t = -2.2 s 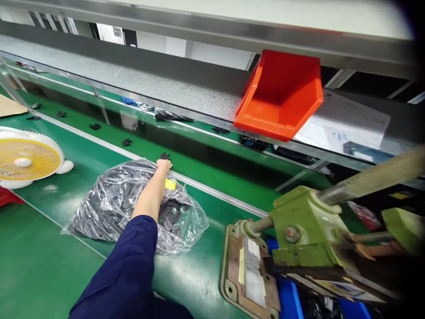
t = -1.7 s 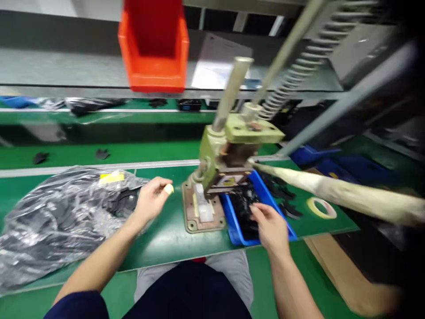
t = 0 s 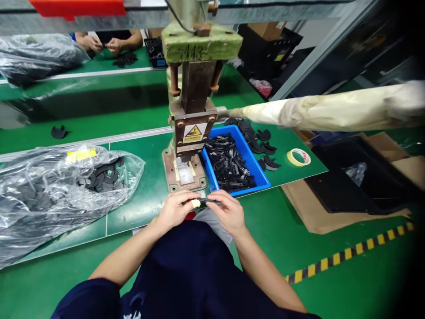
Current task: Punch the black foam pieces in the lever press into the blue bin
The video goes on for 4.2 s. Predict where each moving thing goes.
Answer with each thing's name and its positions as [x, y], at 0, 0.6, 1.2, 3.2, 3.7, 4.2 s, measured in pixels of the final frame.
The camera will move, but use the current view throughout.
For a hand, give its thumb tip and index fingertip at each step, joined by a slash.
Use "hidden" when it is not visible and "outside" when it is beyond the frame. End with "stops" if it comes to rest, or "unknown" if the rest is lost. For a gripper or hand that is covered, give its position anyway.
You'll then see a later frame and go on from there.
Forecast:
tape-wrapped press lever: [329, 111] [329, 111] [329, 111] hidden hidden [235, 162]
small black plastic clip: [203, 201] [190, 185] [181, 162] hidden hidden hidden
black curved foam piece: hidden hidden hidden hidden [120, 177] [119, 165]
left hand: [199, 201]/[202, 198] [183, 186]/[187, 186] [174, 169]/[178, 168] [110, 187]/[109, 185] [121, 179]/[126, 175] [125, 174]/[121, 171]
right hand: [207, 202]/[205, 199] [205, 198]/[203, 192] [232, 182]/[228, 180] unknown

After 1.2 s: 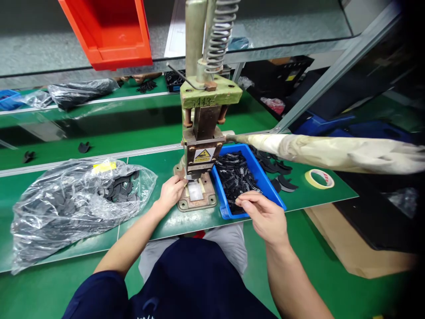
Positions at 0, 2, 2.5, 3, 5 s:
tape-wrapped press lever: [322, 152] hidden hidden [244, 185] [244, 184]
black curved foam piece: hidden hidden [139, 189] [138, 179] [185, 189]
left hand: [184, 184]/[189, 183] [125, 197]/[124, 195] [136, 190]/[140, 187] [140, 186]/[137, 183] [186, 186]/[185, 182]

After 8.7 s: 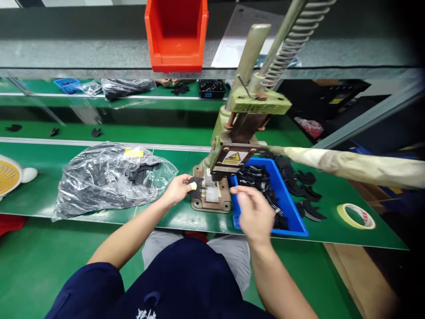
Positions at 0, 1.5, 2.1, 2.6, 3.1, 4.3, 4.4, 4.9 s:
small black plastic clip: [201, 183] [191, 212] [182, 185] hidden hidden hidden hidden hidden
black curved foam piece: [196, 185] [185, 212] [168, 183] [127, 134] [125, 135] [128, 134] stops
black curved foam piece: [195, 182] [174, 206] [158, 180] [126, 132] [124, 134] [129, 133] stops
small black plastic clip: hidden hidden hidden hidden hidden hidden [261, 198] [218, 215]
left hand: [200, 185]/[196, 182] [179, 216]/[187, 218] [169, 185]/[173, 185] [131, 137]/[129, 136] [127, 136]/[123, 136] [159, 187]/[160, 185] [166, 187]/[168, 183] [215, 216]/[222, 211]
right hand: [240, 192]/[240, 186] [196, 210]/[192, 206] [190, 201]/[186, 202] [188, 222]/[180, 215] unknown

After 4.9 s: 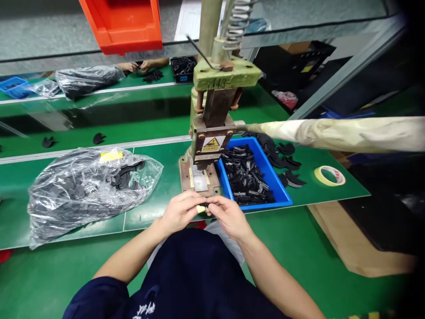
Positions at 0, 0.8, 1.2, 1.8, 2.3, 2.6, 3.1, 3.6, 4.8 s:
tape-wrapped press lever: [332, 133] [332, 133] [332, 133] [332, 133] [332, 133] [332, 133] [332, 133] hidden [256, 177]
small black plastic clip: [207, 206] [200, 207] [195, 200] [194, 200] [199, 199] [193, 175] [198, 170] [196, 171] hidden
left hand: [203, 208]/[209, 202] [193, 209]/[197, 204] [190, 204]/[190, 202] [198, 202]/[196, 197] [197, 199]/[198, 197] [188, 177]/[191, 178] [190, 176]/[197, 175] [189, 178]/[197, 175] [213, 205]/[217, 199]
right hand: [208, 204]/[202, 202] [200, 209]/[198, 206] [200, 205]/[197, 201] [200, 203]/[192, 196] [200, 197]/[198, 196] [212, 193]/[210, 187] [251, 178]/[247, 174] unknown

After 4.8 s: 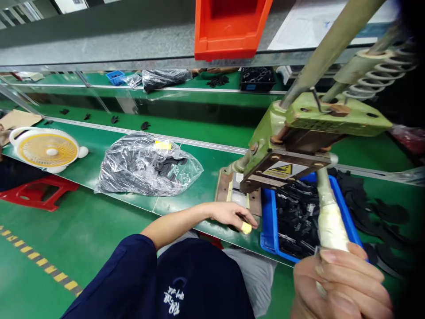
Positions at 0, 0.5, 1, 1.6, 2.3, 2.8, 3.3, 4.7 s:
tape-wrapped press lever: [331, 229] hidden hidden [337, 224] [339, 223] [345, 226] [348, 227] hidden
black curved foam piece: hidden hidden [169, 165] [201, 171] [228, 192] [227, 192] [226, 192] [228, 187]
left hand: [251, 231]/[257, 226] [187, 170]/[190, 169] [169, 163]/[171, 162] [204, 175]/[200, 174] [238, 189]/[229, 185] [232, 189]/[231, 186] [232, 191]/[230, 188] [168, 181]/[168, 177]

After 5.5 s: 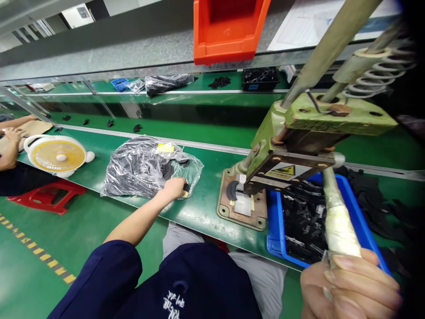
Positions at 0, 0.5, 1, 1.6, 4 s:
black curved foam piece: hidden [191, 176] [190, 171] [229, 191] hidden
left hand: [183, 192]/[185, 185] [189, 177]/[190, 173] [187, 175]/[186, 172] [235, 187]/[227, 181] [236, 194]/[225, 190]

